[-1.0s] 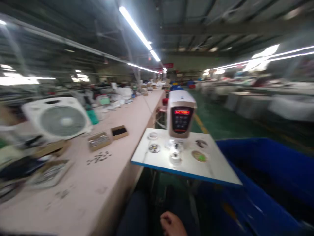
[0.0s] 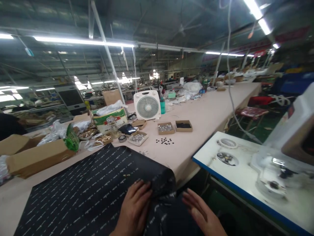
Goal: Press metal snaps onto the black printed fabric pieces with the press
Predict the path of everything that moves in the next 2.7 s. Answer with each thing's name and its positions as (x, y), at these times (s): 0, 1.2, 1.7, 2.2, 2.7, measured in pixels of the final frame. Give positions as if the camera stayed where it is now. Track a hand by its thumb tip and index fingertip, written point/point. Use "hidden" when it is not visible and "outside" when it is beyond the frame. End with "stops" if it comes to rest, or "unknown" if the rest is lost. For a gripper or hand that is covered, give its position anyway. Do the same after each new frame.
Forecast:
black printed fabric piece: (125, 197) (174, 235) (168, 225) (171, 225) (172, 231)
left hand: (146, 199)/(153, 191) (180, 196)/(182, 192) (173, 199)/(175, 203) (181, 204)/(182, 210) (183, 208)/(184, 210)
right hand: (189, 206)/(182, 189) (185, 208)/(184, 192) (189, 209)/(190, 212) (189, 204)/(187, 206) (186, 210)/(187, 216)

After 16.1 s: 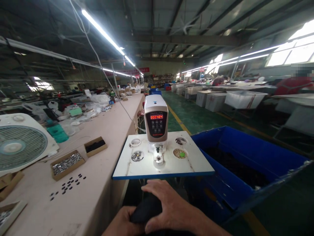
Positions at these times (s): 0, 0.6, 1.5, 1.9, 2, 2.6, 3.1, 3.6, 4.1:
black printed fabric piece: (147, 211) (158, 202) (156, 184) (155, 184) (155, 184) (156, 185) stops
left hand: (151, 227)/(144, 226) (162, 185)/(159, 187) (158, 157)/(158, 158) (158, 156)/(158, 158) (158, 156)/(158, 159) (155, 155)/(154, 158) stops
right hand: (150, 221)/(144, 187) (162, 182)/(161, 181) (159, 154)/(160, 156) (159, 153)/(159, 156) (159, 154)/(160, 156) (160, 154)/(160, 154) (161, 153)/(163, 155) stops

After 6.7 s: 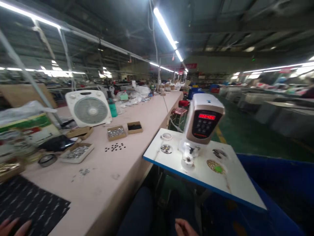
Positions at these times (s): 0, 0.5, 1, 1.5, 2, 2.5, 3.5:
black printed fabric piece: (29, 206) outside outside outside outside outside outside

